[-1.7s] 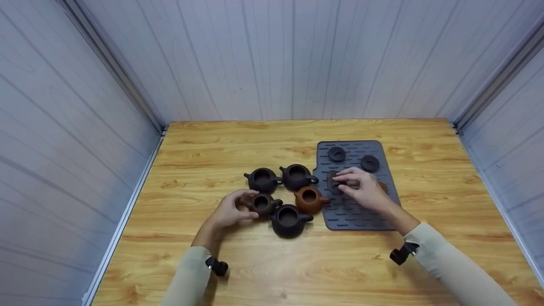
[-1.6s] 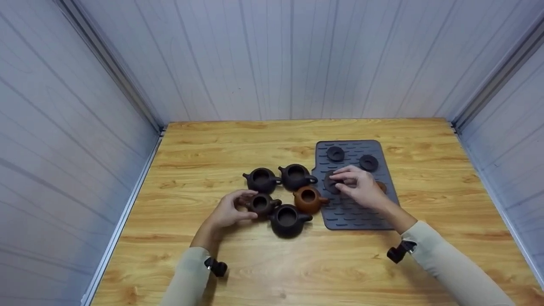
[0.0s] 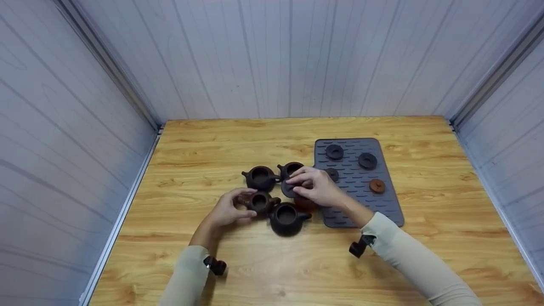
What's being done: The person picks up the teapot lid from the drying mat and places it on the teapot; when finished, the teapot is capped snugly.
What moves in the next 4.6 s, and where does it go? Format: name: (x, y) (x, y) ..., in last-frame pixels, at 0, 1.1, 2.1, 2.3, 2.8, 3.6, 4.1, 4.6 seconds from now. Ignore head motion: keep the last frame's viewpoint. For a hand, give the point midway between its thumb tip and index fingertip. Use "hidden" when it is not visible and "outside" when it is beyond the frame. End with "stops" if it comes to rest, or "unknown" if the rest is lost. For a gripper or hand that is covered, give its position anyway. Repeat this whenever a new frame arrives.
black teapot lid: (291, 187) (288, 202) (286, 214) stops
left hand: (253, 200) (252, 207) (271, 219) (272, 219) (273, 219) (272, 218) (260, 212) (252, 208)
right hand: (287, 184) (283, 199) (282, 212) (282, 213) (282, 212) (282, 212) (291, 203) (308, 187)

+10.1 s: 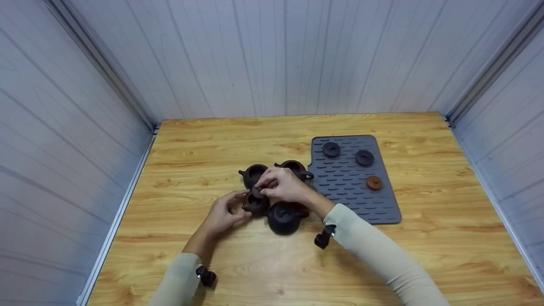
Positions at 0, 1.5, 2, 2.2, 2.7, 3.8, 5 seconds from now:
left hand: (248, 201) (244, 200) (233, 182) (237, 176) (249, 172) stops
right hand: (256, 188) (254, 197) (255, 198) (256, 198) (260, 200) (285, 192) (326, 154)

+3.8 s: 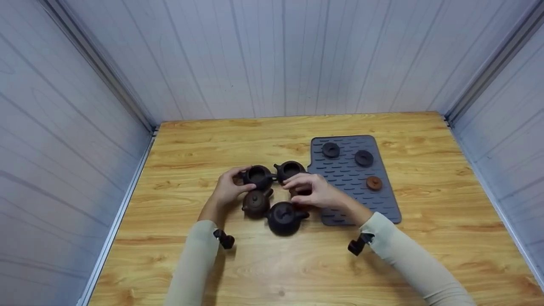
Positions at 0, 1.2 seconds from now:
right hand: (285, 193) (325, 154)

